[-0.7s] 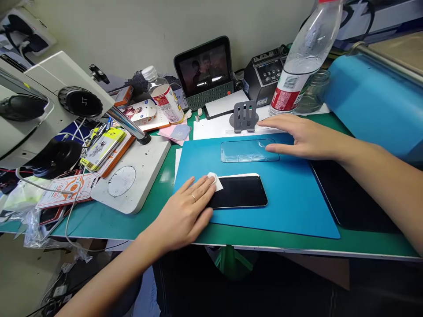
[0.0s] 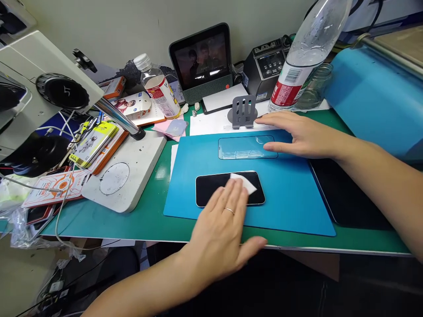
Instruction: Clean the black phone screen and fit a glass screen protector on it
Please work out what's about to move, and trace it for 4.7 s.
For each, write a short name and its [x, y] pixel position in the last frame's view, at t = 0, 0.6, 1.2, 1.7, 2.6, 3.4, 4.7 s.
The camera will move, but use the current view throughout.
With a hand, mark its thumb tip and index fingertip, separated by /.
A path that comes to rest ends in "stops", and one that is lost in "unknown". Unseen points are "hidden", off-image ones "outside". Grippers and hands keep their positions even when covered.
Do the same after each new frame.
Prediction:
white cleaning wipe: [243, 183] [246, 189] [209, 181] [208, 183] [213, 184] [198, 172] [196, 172]
yellow squeeze bottle: hidden hidden hidden hidden outside [248, 195] [238, 189]
left hand: [264, 239]/[245, 188] [271, 246]/[253, 193] [234, 221]/[217, 181] [208, 213]/[212, 185] [208, 211]/[212, 190] [197, 200]/[201, 177] [197, 205]/[204, 166]
right hand: [263, 148]/[250, 122] [262, 149]/[249, 122] [263, 143]/[250, 120] outside outside [247, 203]/[238, 176] [240, 198]/[230, 180]

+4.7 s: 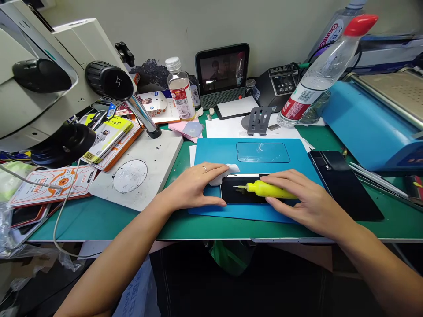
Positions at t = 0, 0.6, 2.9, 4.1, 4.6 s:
white cleaning wipe: [225, 173] [225, 174] [230, 174] [244, 166] [254, 170]
yellow squeeze bottle: [271, 189] [299, 190] outside [401, 198] [401, 198]
left hand: [226, 204]/[233, 168] [226, 204]/[235, 168] [224, 174]/[231, 171] [242, 160]/[243, 153] [249, 169]/[246, 168]
right hand: [269, 197]/[259, 181] [292, 197]/[284, 179] [383, 193]/[422, 181] [251, 158]/[249, 163] [253, 160]/[257, 172]

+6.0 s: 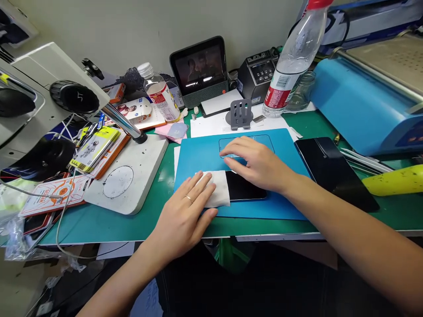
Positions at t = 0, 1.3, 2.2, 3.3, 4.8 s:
white cleaning wipe: [215, 189] [206, 191] [253, 191] [250, 188] [207, 194]
left hand: [216, 208]/[218, 187] [237, 220]/[217, 180] [322, 253]/[274, 186] [302, 231]/[264, 176] [237, 223]/[219, 186]
right hand: [225, 158]/[220, 158] [227, 154]/[222, 156] [321, 139]/[235, 141] [299, 138]/[237, 139] [278, 140]/[232, 142]

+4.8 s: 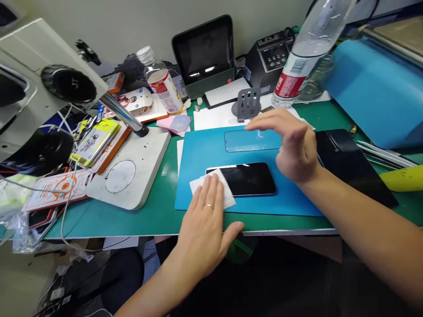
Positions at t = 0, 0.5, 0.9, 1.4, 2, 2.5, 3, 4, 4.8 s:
white cleaning wipe: [213, 189] [262, 183] [224, 178] [217, 183] [228, 188] [259, 184] [247, 176] [211, 185] [208, 184]
left hand: [245, 219]/[226, 181] [318, 231]/[275, 173] [276, 219]/[240, 169] [258, 220]/[230, 175] [274, 233]/[241, 179] [325, 245]/[271, 176] [309, 231]/[254, 167] [252, 224]/[225, 177] [232, 209]/[213, 173]
right hand: [302, 131]/[243, 134] [296, 132]/[241, 135] [290, 135]/[240, 139] [290, 133]/[240, 139] [297, 132]/[239, 139] [287, 129]/[238, 138] [247, 136]/[233, 144] [238, 141]/[235, 148] [243, 137]/[240, 147]

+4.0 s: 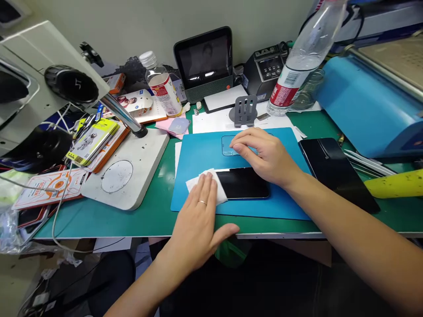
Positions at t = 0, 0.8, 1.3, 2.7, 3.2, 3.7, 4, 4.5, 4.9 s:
white cleaning wipe: [207, 187] [204, 186] [242, 194] [222, 182] [218, 184] [237, 187] [221, 178] [208, 185] [249, 192]
left hand: [245, 226]/[221, 179] [226, 211]/[209, 176] [250, 215]/[248, 187] [207, 167]/[210, 161] [244, 217]/[225, 174] [273, 233]/[244, 179] [263, 210]/[229, 168] [237, 212]/[214, 173] [295, 244]/[253, 183]
right hand: [234, 146]/[231, 152] [239, 142]/[235, 151] [249, 137]/[242, 149] [247, 140]/[243, 149] [247, 140]/[241, 150] [263, 136]/[241, 149] [278, 137]/[240, 149] [275, 139]/[238, 149] [273, 137]/[238, 149]

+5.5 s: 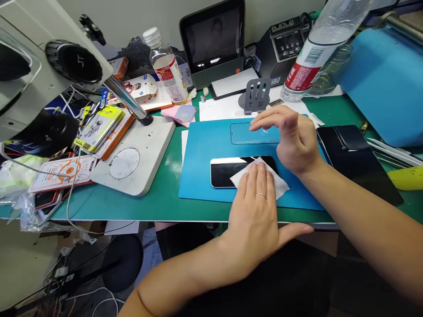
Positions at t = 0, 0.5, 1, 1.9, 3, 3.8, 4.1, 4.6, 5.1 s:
white cleaning wipe: [260, 180] [235, 177] [259, 181] [247, 167] [238, 168] [244, 182] [239, 179] [265, 179] [267, 179]
left hand: [311, 230]/[266, 171] [278, 221]/[245, 169] [296, 235]/[261, 169] [301, 222]/[260, 165] [289, 209]/[252, 162] [288, 230]/[242, 165] [284, 231]/[241, 165] [326, 240]/[270, 168] [327, 239]/[275, 169]
right hand: [289, 118]/[249, 135] [284, 118]/[247, 135] [283, 120]/[247, 135] [289, 117]/[251, 134] [294, 115]/[252, 133] [244, 134]/[241, 134] [240, 139]/[239, 133] [241, 139]/[239, 127] [245, 133]/[242, 125]

